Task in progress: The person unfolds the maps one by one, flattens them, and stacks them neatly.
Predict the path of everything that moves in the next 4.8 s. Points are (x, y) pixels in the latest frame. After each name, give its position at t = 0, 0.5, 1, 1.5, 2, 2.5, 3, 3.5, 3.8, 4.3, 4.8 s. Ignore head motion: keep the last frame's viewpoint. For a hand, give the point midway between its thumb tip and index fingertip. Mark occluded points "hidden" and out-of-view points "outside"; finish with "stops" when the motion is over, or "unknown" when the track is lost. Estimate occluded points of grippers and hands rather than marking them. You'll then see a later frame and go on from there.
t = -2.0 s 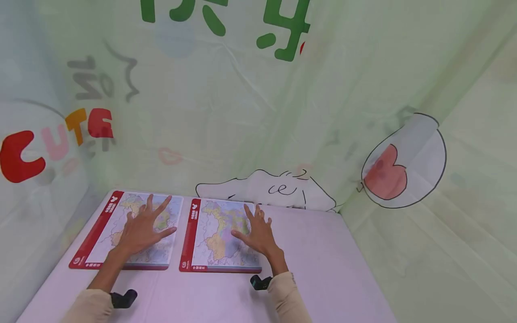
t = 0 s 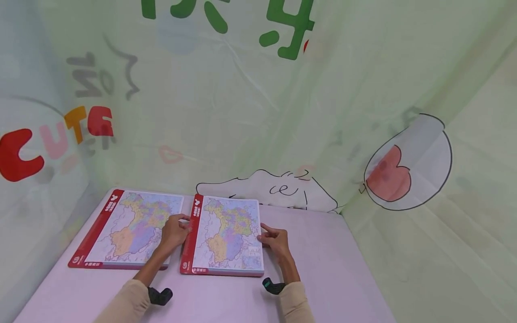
red-edged foldout map of China: (224, 234) (225, 231) (222, 227) (218, 225) (216, 230) (215, 232) stops
red-edged foldout map of China: (130, 228) (130, 228) (130, 228) (130, 228) (130, 228) (130, 228) (130, 228) (130, 228) (108, 229) (93, 229) (79, 232)
left hand: (203, 223) (197, 221) (178, 217) (150, 213) (140, 210) (137, 212) (136, 214) (129, 216) (117, 221) (120, 230) (120, 233)
right hand: (272, 229) (276, 225) (289, 222) (305, 225) (321, 232) (328, 232) (327, 235) (330, 237) (304, 217) (198, 239) (192, 245)

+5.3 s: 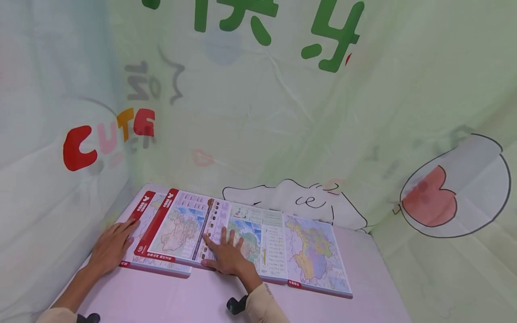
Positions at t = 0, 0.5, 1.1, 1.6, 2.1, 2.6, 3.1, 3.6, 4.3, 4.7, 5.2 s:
red-edged foldout map of China: (140, 231) (147, 261) (148, 265) (146, 264) (145, 264) (144, 264) (144, 265) (144, 274) (141, 289) (147, 280) (212, 237)
left hand: (149, 232) (146, 244) (143, 252) (134, 244) (135, 246) (131, 247) (124, 250) (120, 254) (106, 274) (111, 259) (183, 218)
right hand: (215, 247) (214, 245) (216, 237) (217, 260) (210, 266) (206, 268) (205, 272) (213, 271) (217, 280) (224, 266) (271, 235)

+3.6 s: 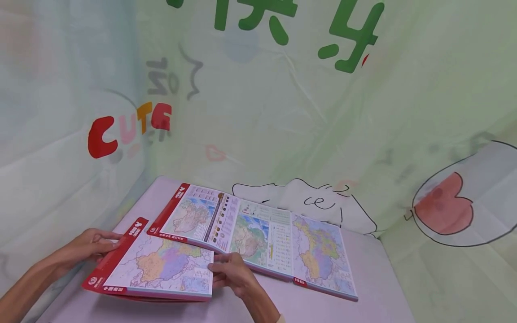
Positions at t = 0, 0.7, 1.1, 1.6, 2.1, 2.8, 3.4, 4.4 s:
red-edged foldout map of China: (158, 260) (154, 272) (159, 264) (219, 229) (242, 227) (241, 231) (241, 232) (244, 228)
left hand: (134, 240) (122, 257) (127, 244) (194, 210) (223, 213) (222, 219) (222, 221) (217, 218)
right hand: (221, 263) (225, 271) (232, 259) (278, 232) (290, 231) (286, 236) (286, 236) (294, 233)

